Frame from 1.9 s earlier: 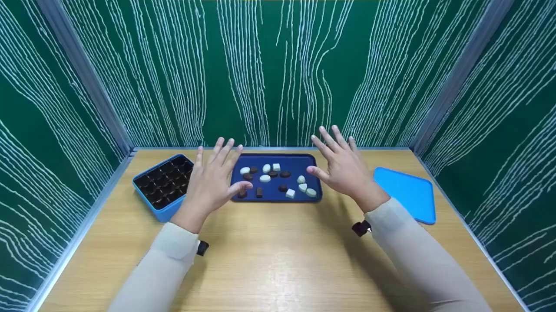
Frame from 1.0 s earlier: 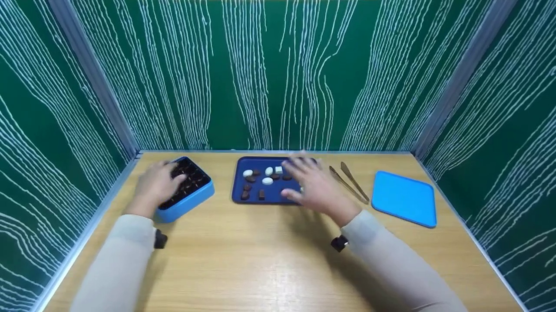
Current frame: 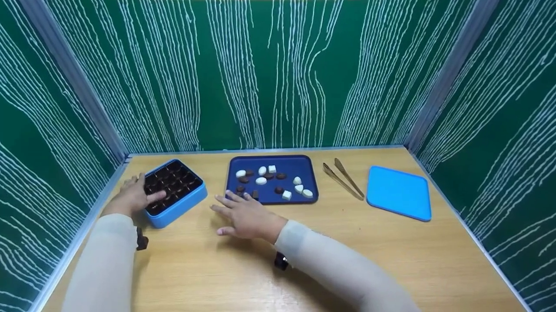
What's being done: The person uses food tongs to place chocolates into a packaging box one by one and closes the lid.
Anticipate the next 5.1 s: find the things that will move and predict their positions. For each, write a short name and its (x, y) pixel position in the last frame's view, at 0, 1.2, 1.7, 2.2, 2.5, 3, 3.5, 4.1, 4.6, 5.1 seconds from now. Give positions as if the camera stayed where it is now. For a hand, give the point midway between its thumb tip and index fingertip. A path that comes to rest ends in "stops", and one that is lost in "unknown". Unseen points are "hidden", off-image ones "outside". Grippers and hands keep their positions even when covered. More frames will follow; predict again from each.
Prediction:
blue packaging box with brown insert: (172, 192) (192, 230) (228, 235) (265, 230) (274, 228) (272, 223) stops
left hand: (165, 181) (191, 222) (228, 226) (263, 220) (272, 217) (270, 212) (269, 213) (261, 217) stops
right hand: (224, 218) (229, 228) (270, 235) (300, 230) (312, 225) (309, 219) (311, 209) (347, 178) (347, 182) (352, 181)

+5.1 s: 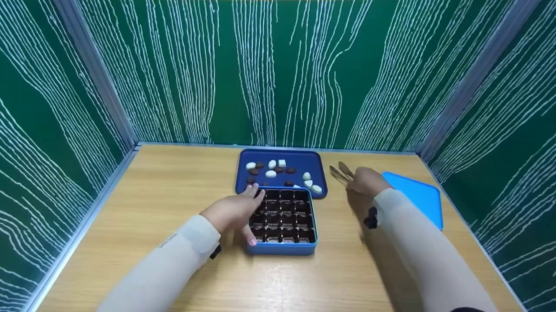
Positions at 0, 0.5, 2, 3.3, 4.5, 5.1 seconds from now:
brown food tongs: (349, 178) (339, 173) (319, 178) (304, 191) (318, 178) (317, 170)
white oval chocolate: (316, 188) (316, 188) (305, 183) hidden (300, 201) (300, 201)
right hand: (364, 186) (354, 175) (336, 176) (318, 186) (332, 173) (331, 169)

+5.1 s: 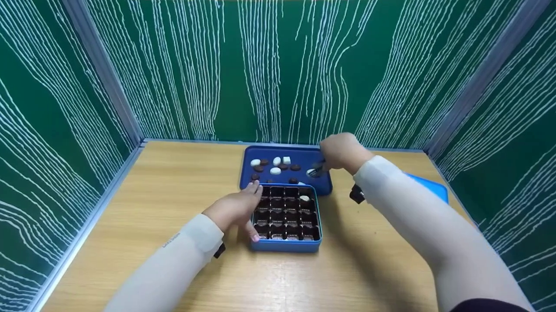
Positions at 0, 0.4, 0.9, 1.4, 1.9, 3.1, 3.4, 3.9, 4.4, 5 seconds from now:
brown food tongs: (322, 167) (303, 179) (295, 189) (295, 190) (318, 163) (327, 175) (328, 176) (323, 173) (289, 179) (279, 190)
white heart-shaped chocolate: (310, 172) (293, 186) (289, 195) stops
white rounded chocolate: (311, 173) (311, 173) (311, 173) (311, 173) (311, 173) (322, 182) (323, 181) (315, 178) (280, 184) (278, 192)
right hand: (336, 166) (323, 176) (312, 181) (311, 184) (331, 160) (343, 169) (343, 170) (339, 166) (307, 173) (296, 182)

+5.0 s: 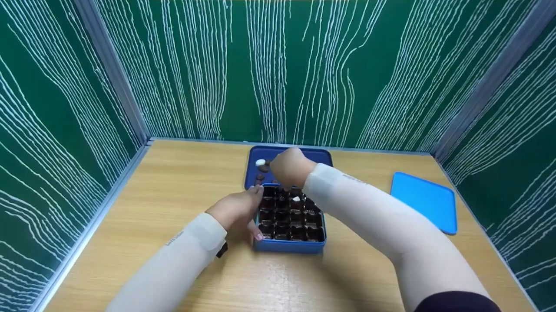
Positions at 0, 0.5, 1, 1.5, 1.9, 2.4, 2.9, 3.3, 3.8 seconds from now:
brown food tongs: (284, 191) (285, 182) (306, 162) (301, 164) (294, 171) (306, 170) (304, 171) (300, 164) (278, 181)
white oval chocolate: (280, 171) (280, 171) (280, 171) (280, 171) (281, 173) (295, 177) (294, 177) (287, 171) (266, 190)
right hand: (301, 183) (303, 177) (323, 159) (314, 163) (314, 166) (323, 167) (322, 167) (319, 162) (294, 177)

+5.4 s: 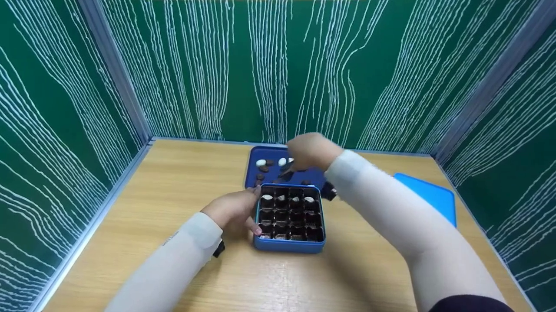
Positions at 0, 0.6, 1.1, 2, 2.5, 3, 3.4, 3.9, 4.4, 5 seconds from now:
brown food tongs: (290, 168) (317, 176) (325, 177) (329, 177) (329, 174) (329, 177) (328, 177) (329, 170) (323, 189) (317, 197)
dark round chocolate: (306, 182) (308, 182) (317, 183) (322, 185) (321, 183) (322, 184) (321, 183) (320, 177) (314, 199) (311, 208)
right hand: (307, 167) (331, 171) (338, 170) (343, 171) (342, 169) (340, 173) (341, 172) (343, 166) (344, 187) (334, 197)

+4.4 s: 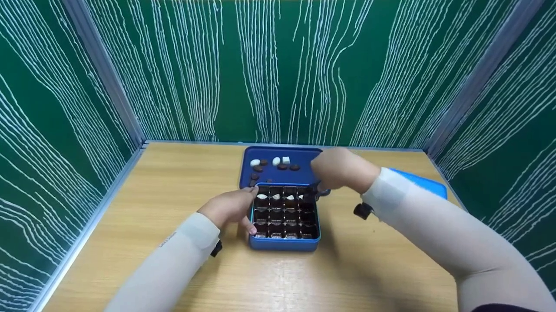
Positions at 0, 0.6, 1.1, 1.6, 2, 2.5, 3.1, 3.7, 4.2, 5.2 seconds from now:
brown food tongs: (315, 186) (310, 195) (307, 198) (312, 170) (313, 162) (310, 164) (318, 174) (319, 171) (320, 173) (308, 178)
dark round chocolate: (308, 197) (305, 206) (304, 210) stops
brown oval chocolate: (295, 167) (295, 167) (295, 167) (295, 167) (295, 167) (296, 168) (310, 180) (310, 180) (312, 180) (297, 188)
right hand: (336, 183) (327, 194) (324, 194) (326, 168) (325, 162) (323, 162) (333, 170) (334, 168) (335, 172) (328, 177)

